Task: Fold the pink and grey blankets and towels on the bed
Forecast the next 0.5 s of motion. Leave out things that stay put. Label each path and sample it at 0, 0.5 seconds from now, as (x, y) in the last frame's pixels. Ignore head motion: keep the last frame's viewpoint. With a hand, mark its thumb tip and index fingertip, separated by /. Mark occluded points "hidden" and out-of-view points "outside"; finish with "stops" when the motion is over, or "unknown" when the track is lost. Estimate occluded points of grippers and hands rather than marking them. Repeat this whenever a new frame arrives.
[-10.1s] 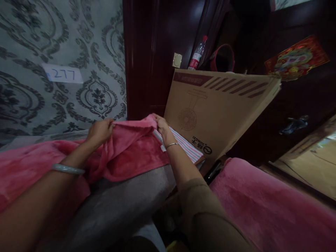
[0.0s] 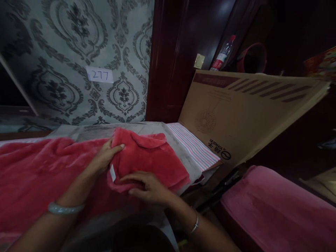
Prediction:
left hand: (128, 148)/(124, 141) (132, 144)/(125, 130)
right hand: (130, 190)/(120, 182) (164, 140)/(159, 136)

